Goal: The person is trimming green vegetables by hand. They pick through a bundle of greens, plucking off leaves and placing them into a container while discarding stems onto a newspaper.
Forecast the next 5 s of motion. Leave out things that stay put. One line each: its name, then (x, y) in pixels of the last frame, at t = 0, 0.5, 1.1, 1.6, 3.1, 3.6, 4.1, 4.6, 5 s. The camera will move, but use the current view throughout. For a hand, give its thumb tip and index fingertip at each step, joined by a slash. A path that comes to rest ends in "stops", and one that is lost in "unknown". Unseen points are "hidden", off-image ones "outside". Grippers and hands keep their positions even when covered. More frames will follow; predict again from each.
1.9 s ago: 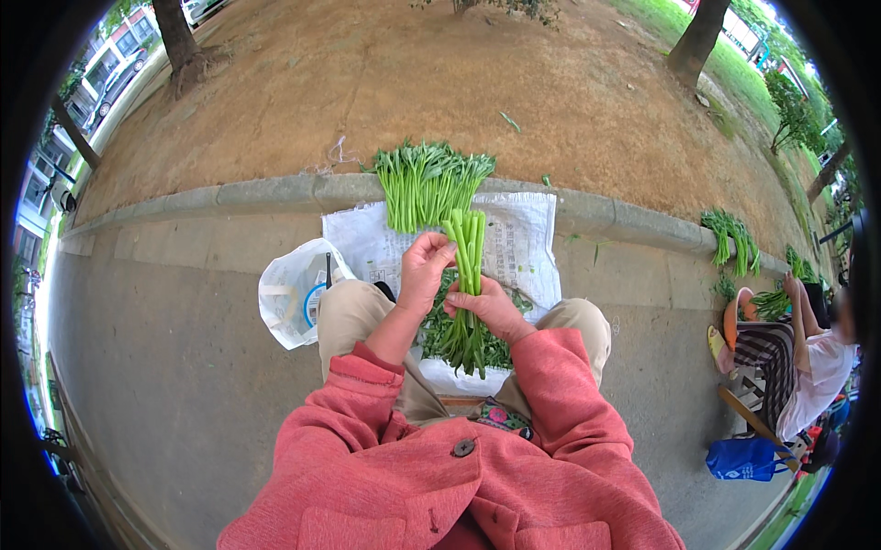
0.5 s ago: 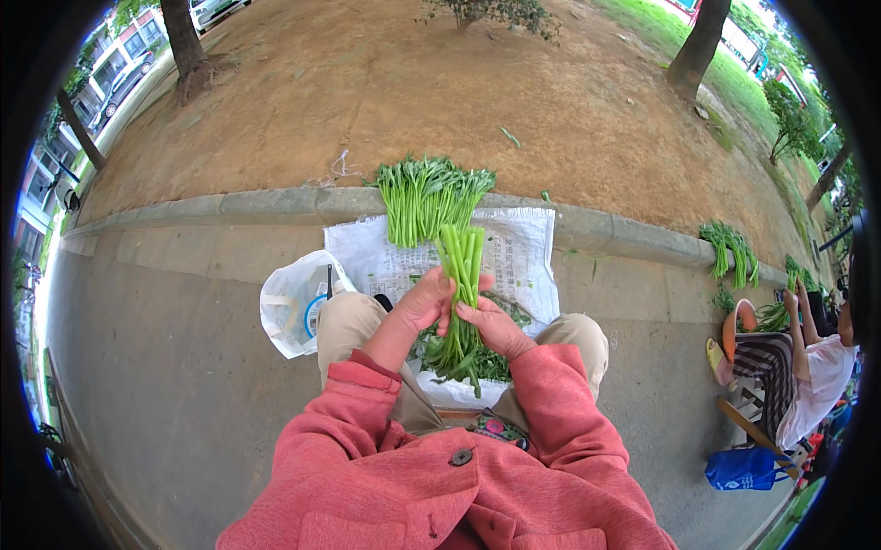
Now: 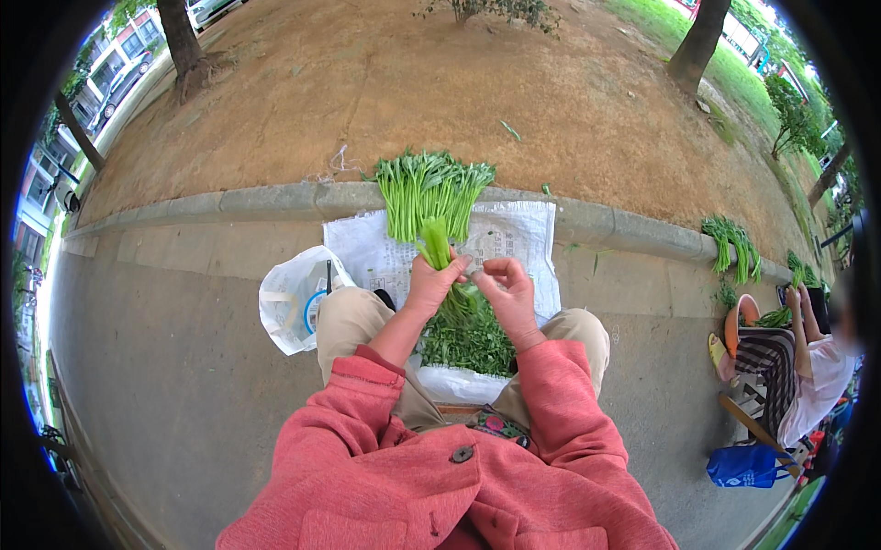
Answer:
bunch of water spinach: (443, 267) (471, 282) (467, 289) (416, 265) (434, 275) (470, 328) (493, 291) (489, 307) (497, 289)
left hand: (467, 260)/(459, 255) (496, 294)/(488, 269) (490, 289)/(486, 276) (418, 229)/(412, 230) (448, 259)/(438, 256) (485, 342)/(489, 334) (498, 322)/(503, 306) (497, 334)/(502, 327) (486, 291)/(480, 268)
right hand: (475, 278)/(483, 267) (483, 271)/(490, 274) (477, 276)/(481, 276) (508, 263)/(504, 260) (487, 279)/(487, 262) (485, 317)/(451, 295) (499, 246)/(500, 250) (507, 255)/(497, 251) (500, 250)/(500, 249)

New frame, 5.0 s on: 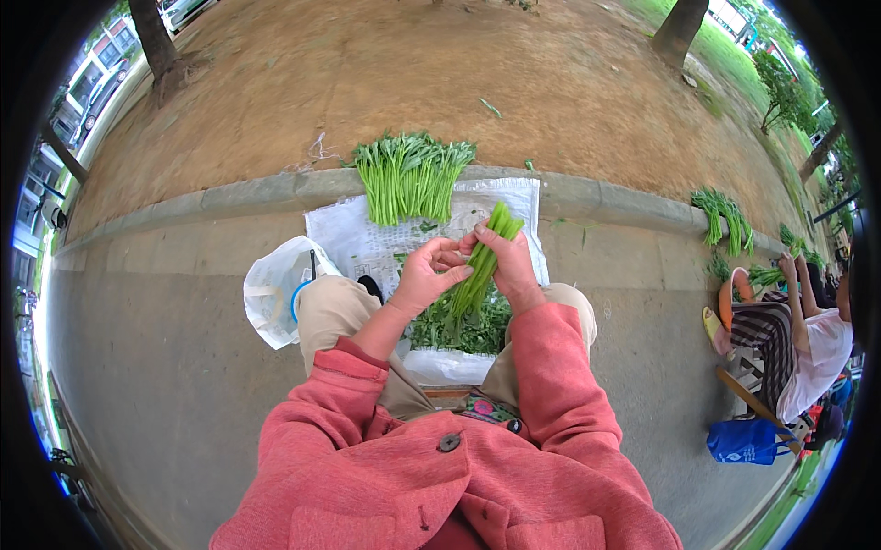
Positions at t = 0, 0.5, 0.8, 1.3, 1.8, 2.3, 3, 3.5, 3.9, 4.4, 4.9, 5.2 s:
bunch of water spinach: (479, 268) (474, 273) (476, 272) (480, 268) (488, 264) (489, 269) (460, 300) (453, 288) (417, 256) (422, 258) (407, 246) (438, 283)
left hand: (468, 271)/(461, 247) (462, 270)/(463, 265) (462, 269)/(462, 265) (457, 273)/(459, 274) (454, 271)/(458, 274) (437, 253)/(442, 251) (468, 309)/(487, 290) (469, 266)/(472, 266) (427, 217)/(424, 223) (432, 220)/(426, 227) (406, 208)/(404, 218) (466, 262)/(464, 264)
right hand: (480, 227)/(480, 226) (478, 231)/(476, 228) (480, 230)/(479, 229) (486, 224)/(489, 225) (492, 223)/(494, 225) (503, 221)/(503, 222) (455, 274)/(440, 249) (463, 241)/(453, 233) (448, 267)/(447, 266) (441, 272)/(441, 269) (465, 262)/(460, 256) (467, 252)/(452, 239)

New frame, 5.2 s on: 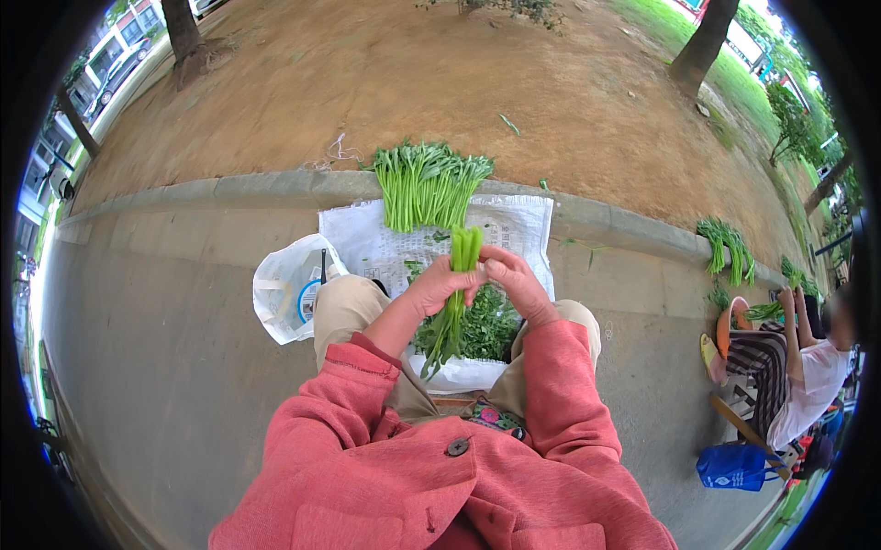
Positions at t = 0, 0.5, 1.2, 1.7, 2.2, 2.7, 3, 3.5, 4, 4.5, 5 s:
bunch of water spinach: (456, 291) (471, 312) (496, 278) (501, 276) (501, 276) (484, 296) (492, 279) (478, 301) (526, 262) (535, 265) (541, 264)
left hand: (484, 273)/(481, 275) (496, 304)/(501, 296) (477, 284)/(475, 286) (467, 278)/(469, 282) (469, 266)/(467, 260) (495, 288)/(501, 268) (503, 313)/(503, 284) (491, 308)/(497, 306) (462, 270)/(459, 259) (463, 283)/(464, 277) (438, 256)/(434, 255)
right hand: (487, 263)/(472, 250) (469, 277)/(460, 267) (498, 245)/(500, 249) (504, 245)/(505, 252) (510, 241)/(507, 246) (498, 241)/(493, 253) (494, 241)/(496, 245) (488, 262)/(462, 258) (549, 220)/(542, 233) (573, 220)/(566, 234) (592, 225)/(586, 239)

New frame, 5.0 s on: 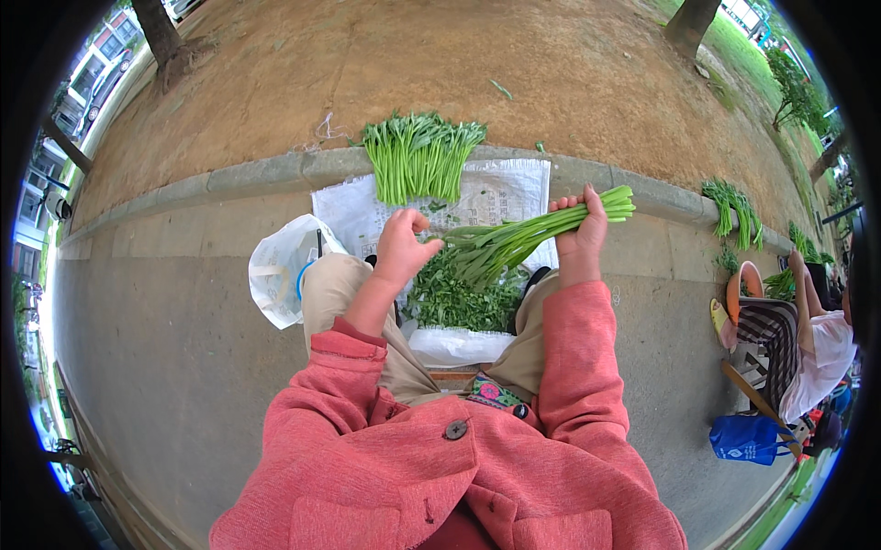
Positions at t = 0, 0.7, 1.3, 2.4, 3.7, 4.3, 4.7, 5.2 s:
bunch of water spinach: (537, 228) (530, 231) (532, 229) (527, 232) (474, 259) (413, 230) (398, 222) (407, 222)
left hand: (429, 227)/(424, 226) (475, 254)/(467, 259) (456, 496)/(458, 468) (479, 251)/(468, 250) (463, 238)/(488, 225) (416, 190)/(415, 195) (398, 184)/(397, 191) (409, 190)/(410, 198)
right hand: (589, 185)/(583, 199) (561, 184)/(557, 200) (581, 187)/(575, 201) (555, 185)/(550, 201) (464, 228)/(458, 214) (476, 227)/(474, 221) (448, 249)/(445, 248) (445, 252)/(446, 256)

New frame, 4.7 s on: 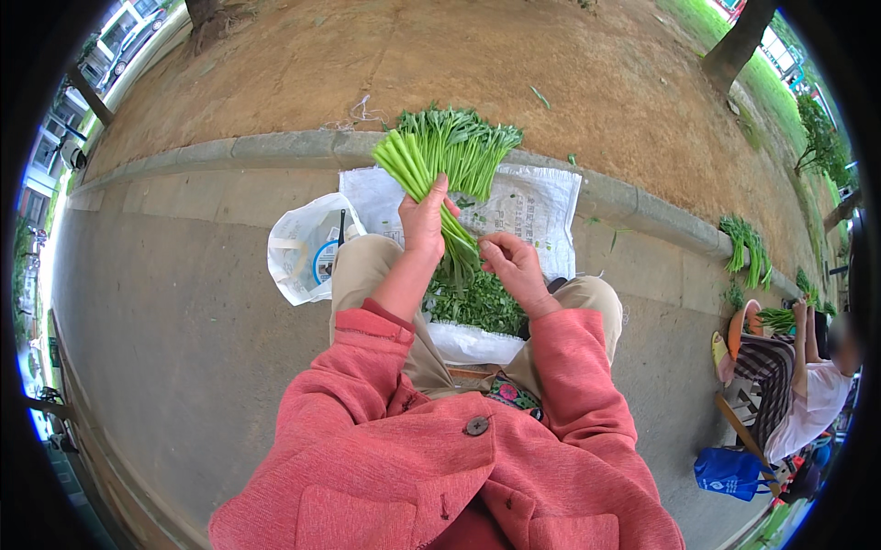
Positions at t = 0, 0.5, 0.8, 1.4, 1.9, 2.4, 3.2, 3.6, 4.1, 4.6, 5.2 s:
bunch of water spinach: (438, 213) (447, 214) (448, 211) (500, 244) (515, 252) (549, 251) (550, 250) (549, 252) (553, 251) (510, 262) (498, 258)
left hand: (444, 175)/(440, 182) (454, 183)/(453, 191) (455, 179)/(454, 190) (510, 245)/(512, 241) (513, 266)/(519, 232) (484, 229)/(488, 226) (499, 259)/(499, 256) (495, 258)/(505, 248) (476, 231)/(475, 215) (518, 271)/(525, 222) (516, 270)/(516, 268)
right hand: (483, 247)/(480, 246) (480, 249)/(480, 254) (518, 234)/(518, 223) (488, 238)/(501, 222) (529, 212)/(525, 211) (595, 208)/(587, 208) (585, 212)/(572, 201) (584, 210)/(577, 203) (597, 212)/(591, 204) (516, 242)/(506, 234) (504, 246)/(504, 226)

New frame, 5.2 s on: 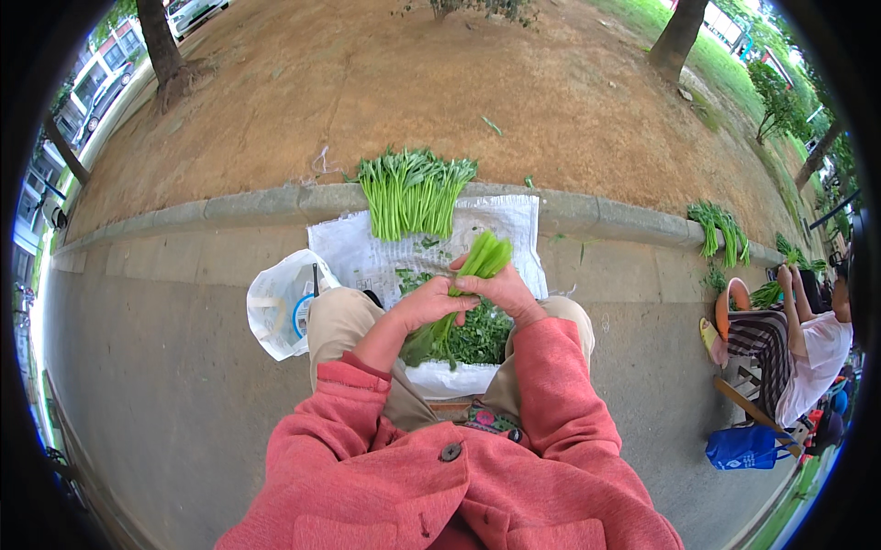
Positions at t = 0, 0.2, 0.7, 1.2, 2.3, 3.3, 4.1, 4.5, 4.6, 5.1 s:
bunch of water spinach: (458, 294) (465, 289) (467, 308) (423, 272) (397, 264) (392, 257) (390, 259) (426, 275) (440, 288) (459, 313)
left hand: (477, 302)/(478, 300) (483, 300)/(480, 298) (476, 303)/(494, 291) (428, 232)/(438, 243) (399, 218)/(404, 223) (369, 215)/(382, 227) (365, 217)/(382, 230) (437, 255)/(444, 261) (450, 275)/(459, 278) (480, 308)/(487, 276)
right hand: (461, 282)/(460, 262) (469, 267)/(469, 254) (466, 291)/(461, 282) (464, 267)/(465, 266) (449, 291)/(441, 300) (471, 301)/(462, 289) (604, 501)/(569, 514) (470, 255)/(461, 243) (472, 263)/(454, 249) (460, 273)/(446, 270)

